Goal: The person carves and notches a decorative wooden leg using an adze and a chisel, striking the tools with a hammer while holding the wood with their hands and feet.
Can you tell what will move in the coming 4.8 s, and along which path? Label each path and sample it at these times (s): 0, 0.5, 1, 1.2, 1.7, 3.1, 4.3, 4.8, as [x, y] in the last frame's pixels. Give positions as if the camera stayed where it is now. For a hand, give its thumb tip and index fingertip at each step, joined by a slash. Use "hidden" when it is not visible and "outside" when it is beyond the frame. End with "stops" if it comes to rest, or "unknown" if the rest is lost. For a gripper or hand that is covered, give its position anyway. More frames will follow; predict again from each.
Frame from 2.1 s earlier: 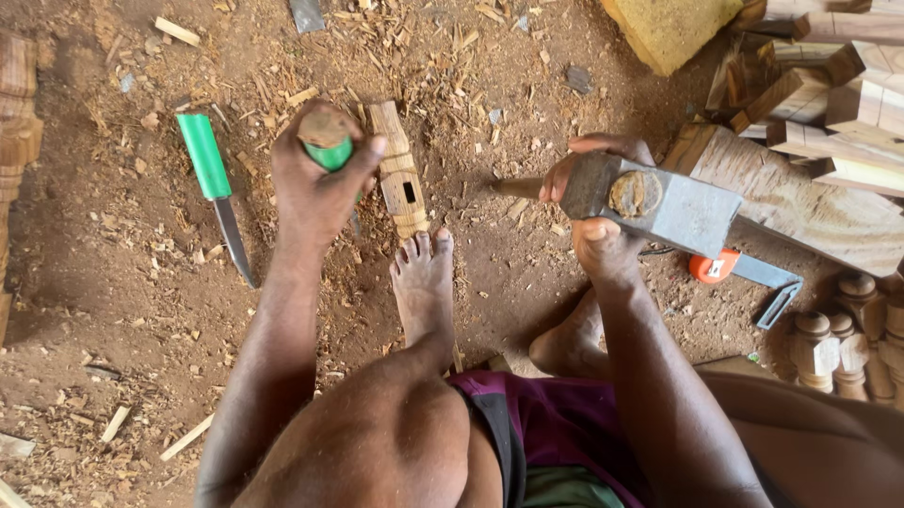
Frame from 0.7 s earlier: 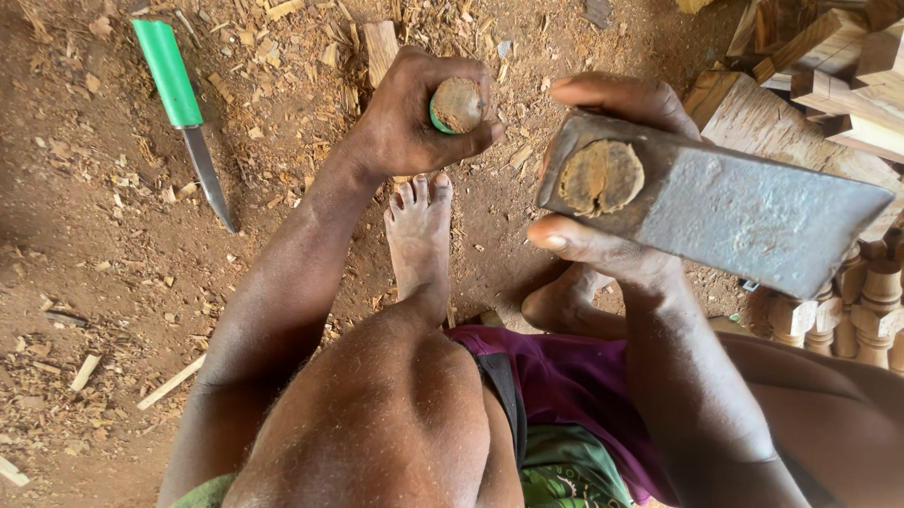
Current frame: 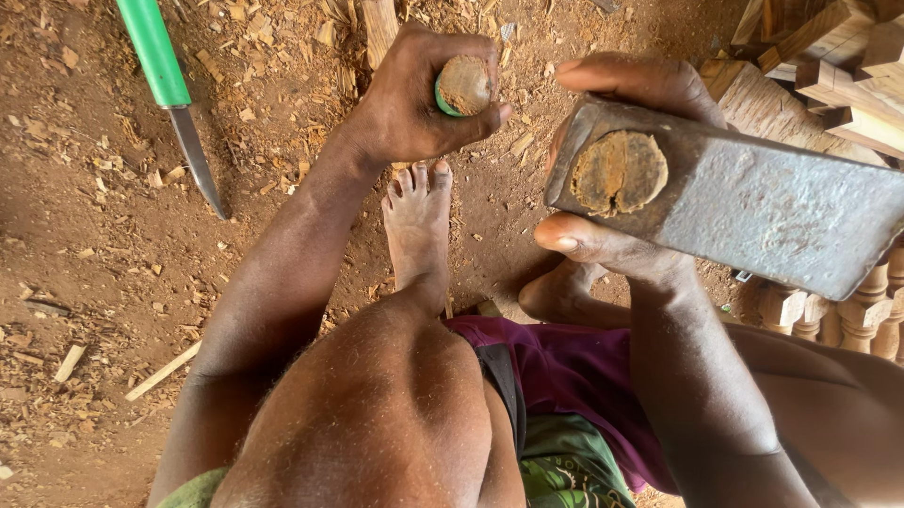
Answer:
steel hammer with wooden handle: [692, 190] [681, 179] [547, 138] [547, 165] [650, 176] [571, 196] [657, 123] [664, 99]
dark green-handled chisel: [459, 90] [457, 101] [416, 129] [420, 103] [445, 78] [395, 72] [398, 29] [362, 88]
left hand: [508, 111]/[484, 103] [506, 121]/[483, 113] [460, 169]/[465, 103] [469, 90]/[452, 98] [494, 91]/[490, 53] [446, 64]/[429, 69] [429, 44]/outside [438, 88]/[402, 92]
right hand: [539, 239]/[600, 78] [520, 229]/[584, 63] [450, 200]/[455, 95] [459, 229]/[467, 131] [511, 198]/[557, 94] [463, 210]/[500, 107] [618, 152]/[648, 52] [653, 135]/[675, 34]

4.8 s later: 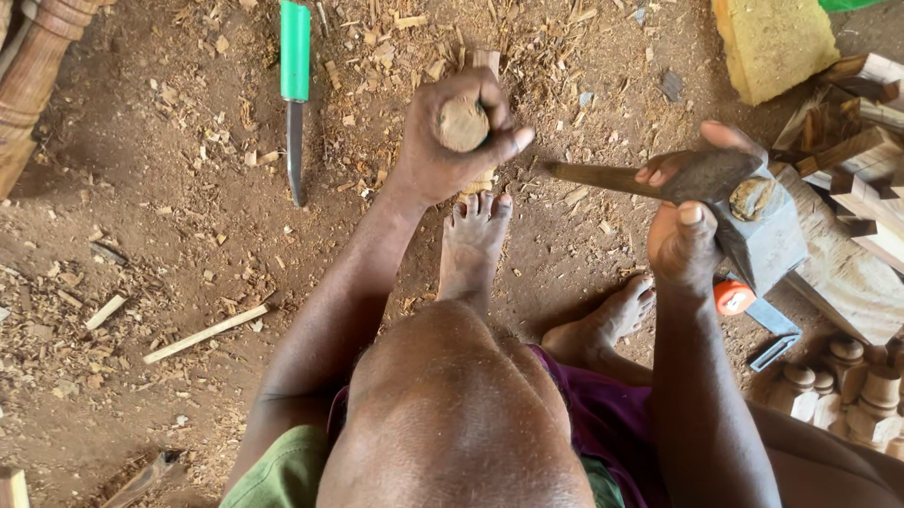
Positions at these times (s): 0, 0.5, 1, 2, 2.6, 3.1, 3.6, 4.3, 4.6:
steel hammer with wooden handle: [699, 186] [668, 206] [617, 164] [685, 191] [686, 200] [704, 221] [598, 211] [721, 205] [663, 189]
dark green-handled chisel: [462, 127] [487, 147] [508, 112] [554, 157] [533, 170] [458, 171] [503, 164] [552, 156] [456, 59]
left hand: [522, 141]/[492, 137] [534, 155]/[526, 133] [541, 158]/[563, 127] [558, 158]/[562, 152] [546, 170]/[545, 175] [496, 176]/[479, 163] [527, 194]/[538, 158] [549, 172]/[544, 167] [480, 66]/[466, 55]
right hand: [689, 210]/[712, 142] [541, 204]/[600, 108] [498, 189]/[524, 109] [557, 217]/[591, 134] [556, 223]/[591, 138] [567, 238]/[607, 158] [481, 216]/[495, 165] [659, 222]/[691, 138] [573, 193]/[593, 164]

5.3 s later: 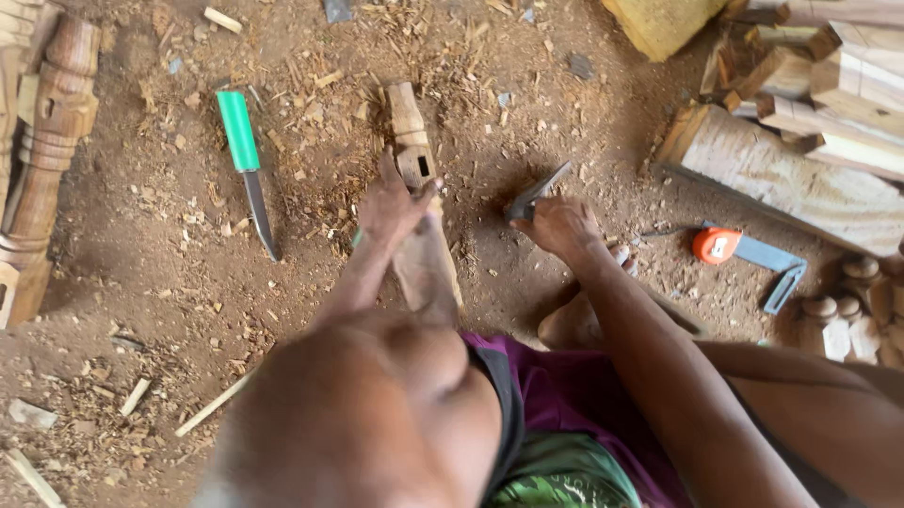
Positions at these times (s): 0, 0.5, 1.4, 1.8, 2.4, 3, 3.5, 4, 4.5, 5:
steel hammer with wooden handle: [562, 226] [685, 333] stops
carved wooden leg with mortises: [424, 190] [456, 208] [559, 65] [566, 64] [541, 114] [566, 134] [668, 7] [562, 147] [543, 155] [560, 139]
left hand: [433, 188]/[384, 156] [469, 190]/[407, 145] [460, 180]/[438, 157] [453, 171]/[435, 152] [452, 176]/[440, 159] [453, 171]/[451, 160] [450, 177]/[445, 171] [456, 177]/[460, 176] [433, 172]/[437, 161] [439, 171]/[442, 162]
right hand: [509, 220]/[538, 226] [452, 281]/[472, 247] [534, 100]/[557, 77] [545, 107]/[562, 86] [537, 154]/[539, 167] [541, 217]/[542, 181] [580, 109]/[603, 82] [544, 157]/[582, 109] [533, 187]/[533, 149] [543, 184]/[554, 146]

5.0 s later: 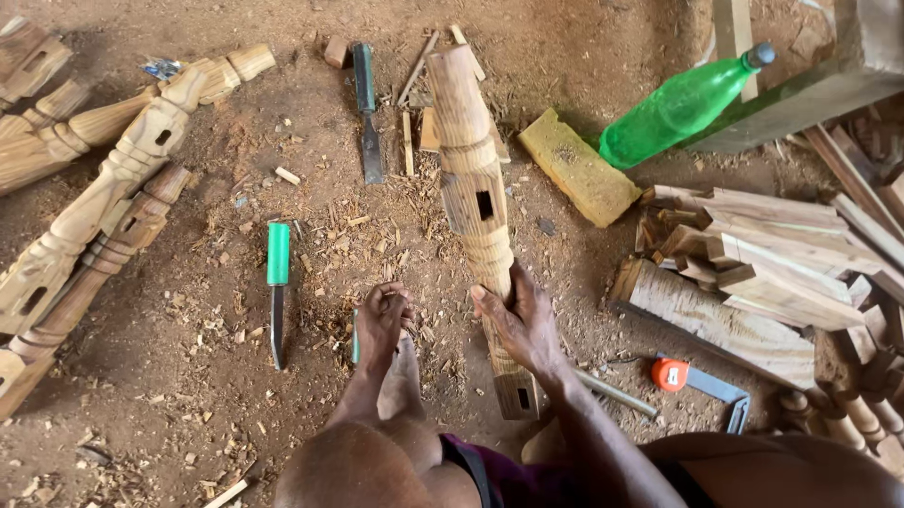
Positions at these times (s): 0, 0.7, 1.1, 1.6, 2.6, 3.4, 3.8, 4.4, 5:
carved wooden leg with mortises: [487, 247] [509, 256] [509, 259] [510, 261] [504, 254] [463, 245] [468, 231] [479, 228] [518, 234]
left hand: [399, 292]/[401, 286] [401, 317]/[401, 311] [400, 316]/[399, 311] [399, 318]/[400, 311] [398, 320]/[397, 313] [391, 324]/[392, 319] [389, 326]/[389, 321] [388, 326]/[387, 319] [393, 321]/[394, 316]
right hand: [481, 285]/[486, 262] [527, 302]/[485, 316] [534, 305]/[492, 324] [535, 308]/[489, 327] [528, 304]/[483, 319] [458, 295]/[462, 265] [467, 283]/[468, 262] [477, 276]/[477, 244] [533, 292]/[479, 273]

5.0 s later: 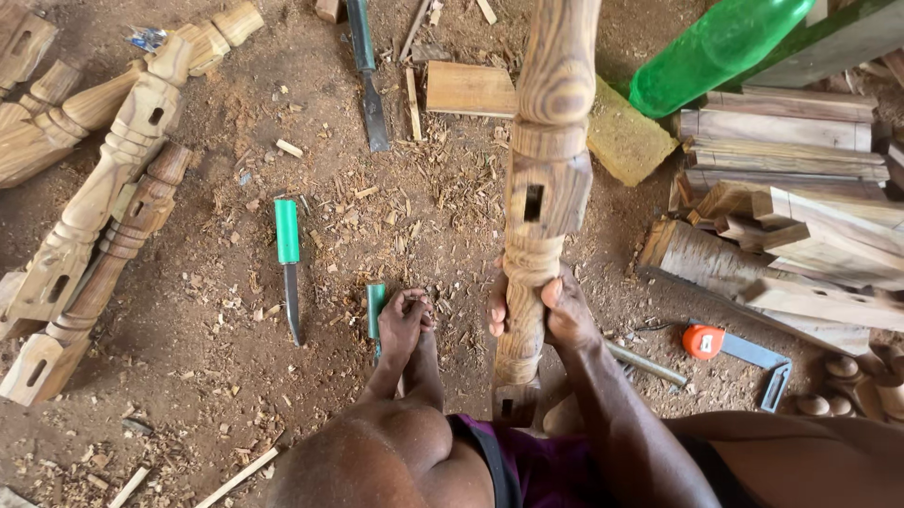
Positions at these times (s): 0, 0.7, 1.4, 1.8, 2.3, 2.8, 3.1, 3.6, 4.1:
steel hammer with wooden handle: [621, 353] [621, 353] [621, 353] [621, 353] [621, 353] [621, 353] [621, 353] [526, 261] [527, 248]
carved wooden leg with mortises: [537, 233] [550, 262] [499, 267] [481, 290] [481, 268] [446, 283] [414, 285] [418, 259] [418, 259]
left hand: [420, 296]/[421, 291] [420, 297]/[422, 291] [442, 295]/[444, 288] [444, 297]/[442, 290] [433, 286]/[430, 278] [431, 345]/[438, 345] [443, 365]/[447, 366] [471, 348]/[471, 352] [434, 286]/[437, 292]
right hand: [557, 292]/[498, 266] [564, 321]/[504, 277] [510, 273]/[498, 259] [496, 293]/[481, 293] [473, 283]/[497, 275] [425, 301]/[462, 281] [430, 312]/[436, 314] [507, 281]/[517, 273] [492, 286]/[500, 279]

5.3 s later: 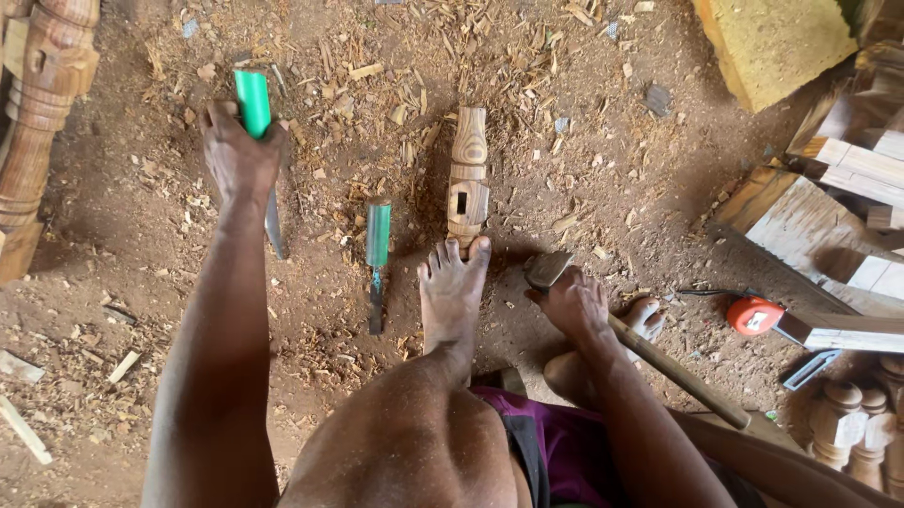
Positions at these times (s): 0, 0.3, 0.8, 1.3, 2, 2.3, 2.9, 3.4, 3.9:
steel hammer with wooden handle: [607, 322] [609, 329] [604, 320] [602, 318] [601, 320] [600, 322] [602, 321] [615, 313] [762, 243]
bright green-handled mortise chisel: [261, 158] [282, 131] [425, 166] [430, 172] [446, 182] [453, 187] [438, 183] [504, 257] [502, 310]
left hand: [273, 126]/[232, 108] [297, 96]/[276, 71] [528, 189]/[502, 178] [516, 186]/[489, 183] [520, 201]/[497, 192] [521, 203]/[498, 194] [488, 189]/[464, 186] [535, 225]/[508, 216] [516, 228]/[503, 219]
right hand: [544, 297]/[555, 288] [544, 294]/[558, 279] [538, 298]/[561, 283] [532, 292]/[554, 277] [524, 300]/[554, 280] [526, 298]/[555, 279] [525, 296]/[557, 279] [540, 258]/[556, 245] [603, 326]/[659, 240]

